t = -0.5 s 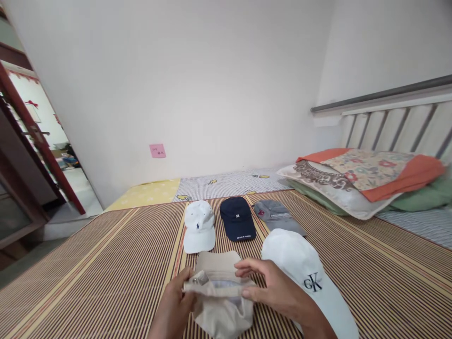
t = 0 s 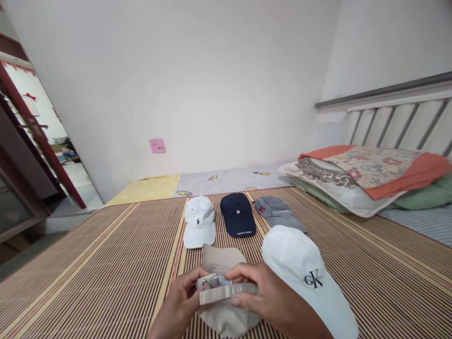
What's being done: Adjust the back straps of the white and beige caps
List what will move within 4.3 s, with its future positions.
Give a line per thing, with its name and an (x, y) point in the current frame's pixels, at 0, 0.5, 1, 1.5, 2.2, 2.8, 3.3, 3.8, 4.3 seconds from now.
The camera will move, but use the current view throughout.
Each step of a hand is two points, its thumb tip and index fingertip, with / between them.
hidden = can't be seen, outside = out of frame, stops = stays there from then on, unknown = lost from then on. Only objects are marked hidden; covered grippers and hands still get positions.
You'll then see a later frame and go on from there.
beige baseball cap: (226, 292) (226, 300) (230, 303) (232, 306) (234, 307) (237, 308) (241, 307) stops
left hand: (217, 285)/(214, 292) (206, 285)/(206, 295) (210, 285)/(211, 293) (214, 285)/(212, 292) (218, 286)/(214, 298) (221, 284)/(216, 296) (220, 280)/(216, 295) (225, 283)/(220, 298) (227, 283)/(219, 298)
right hand: (234, 303)/(225, 285) (235, 277)/(232, 277) (230, 279)/(229, 281) (232, 285)/(230, 284) (234, 300)/(236, 303) (231, 297)/(230, 298) (239, 291)/(239, 293) (240, 285)/(235, 290) (244, 298)/(242, 298)

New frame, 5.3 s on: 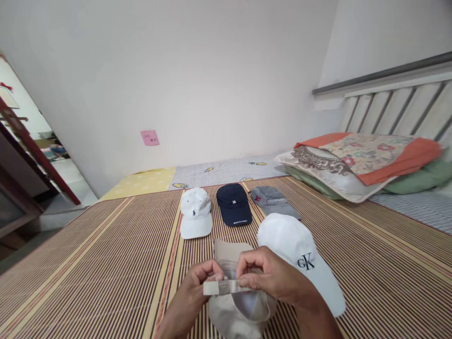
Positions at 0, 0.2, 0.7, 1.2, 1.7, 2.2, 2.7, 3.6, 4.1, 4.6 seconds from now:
left hand: (226, 274)/(216, 286) (227, 275)/(219, 288) (231, 275)/(219, 280) (226, 291)/(218, 286) (214, 283)/(216, 290) (216, 277)/(209, 287) (223, 280)/(215, 284) (221, 282)/(214, 286) (223, 275)/(216, 288) (210, 277)/(205, 289)
right hand: (238, 286)/(238, 287) (235, 288)/(237, 289) (236, 285)/(237, 280) (233, 284)/(235, 278) (232, 286)/(233, 280) (237, 270)/(237, 279) (233, 290)/(228, 274) (230, 291)/(224, 281) (231, 285)/(224, 274) (236, 273)/(232, 271)

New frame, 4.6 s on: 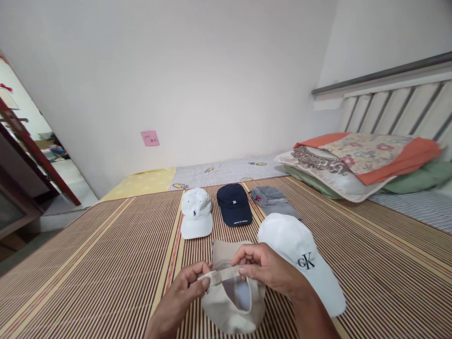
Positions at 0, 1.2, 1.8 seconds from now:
beige baseball cap: (233, 290) (226, 301) (223, 304)
left hand: (212, 277)/(207, 289) (197, 285)/(193, 297) (189, 283)/(188, 295)
right hand: (238, 272)/(234, 270) (240, 279)/(242, 276) (239, 312)/(228, 292)

